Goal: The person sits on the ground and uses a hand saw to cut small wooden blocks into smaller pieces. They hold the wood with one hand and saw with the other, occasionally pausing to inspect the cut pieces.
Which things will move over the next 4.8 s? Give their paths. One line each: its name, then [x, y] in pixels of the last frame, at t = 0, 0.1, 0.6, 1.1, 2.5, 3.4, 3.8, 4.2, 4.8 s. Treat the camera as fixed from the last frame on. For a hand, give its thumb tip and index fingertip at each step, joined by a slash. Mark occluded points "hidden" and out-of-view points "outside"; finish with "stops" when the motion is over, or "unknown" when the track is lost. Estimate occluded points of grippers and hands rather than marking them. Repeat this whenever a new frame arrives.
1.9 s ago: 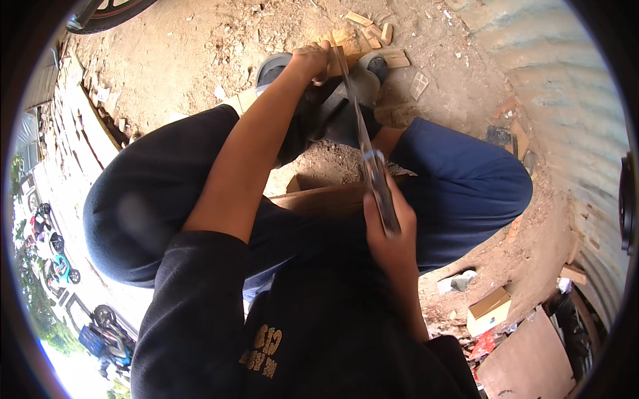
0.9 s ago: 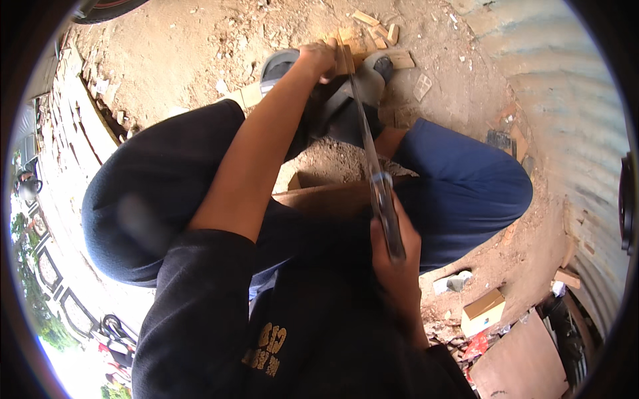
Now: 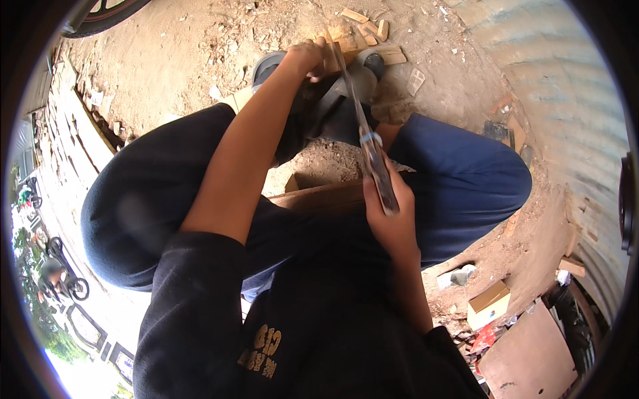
hand saw: [363, 126] [369, 151] [348, 128] [354, 100] [354, 102] [350, 99] [347, 75] [344, 63] [349, 97]
right hand: [368, 181]/[377, 154] [378, 205]/[388, 176] [350, 182]/[357, 155] [358, 152]/[365, 125] [359, 161]/[367, 138] [351, 144]/[358, 124] [351, 116]/[354, 100] [349, 106]/[353, 88] [352, 138]/[356, 120]

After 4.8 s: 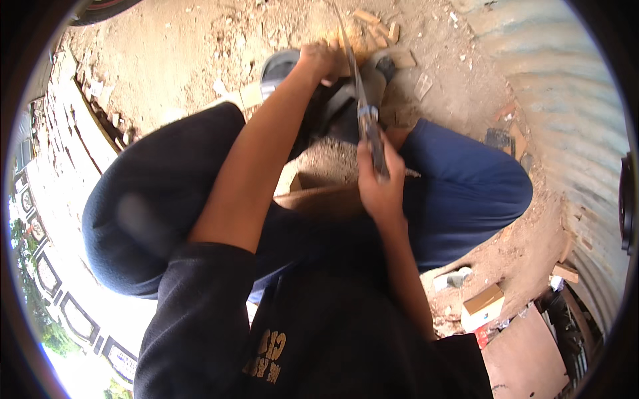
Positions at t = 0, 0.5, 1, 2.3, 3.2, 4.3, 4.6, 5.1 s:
hand saw: [361, 100] [355, 52] [353, 78] [353, 60] [356, 81] [380, 144] [379, 137] [374, 135]
right hand: [362, 141]/[367, 123] [361, 82]/[359, 84] [356, 116]/[360, 99] [352, 94]/[356, 82] [359, 127]/[365, 109] [385, 200]/[395, 176] [382, 187]/[392, 164] [374, 189]/[385, 164]

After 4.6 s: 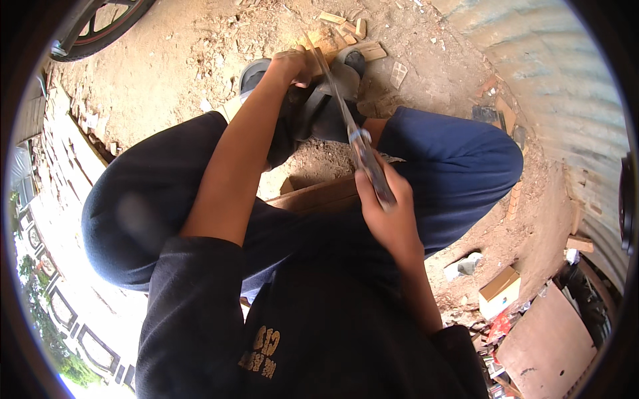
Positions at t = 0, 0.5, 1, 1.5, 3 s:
hand saw: [351, 126] [346, 124] [350, 142] [352, 122] [343, 111]
left hand: [295, 85]/[297, 60] [292, 84]/[296, 61] [294, 80]/[295, 59] [302, 78]/[301, 55] [315, 81]/[300, 61]
right hand: [361, 173]/[369, 150] [354, 177]/[362, 151] [357, 189]/[365, 160] [363, 178]/[378, 164] [353, 165]/[362, 177]

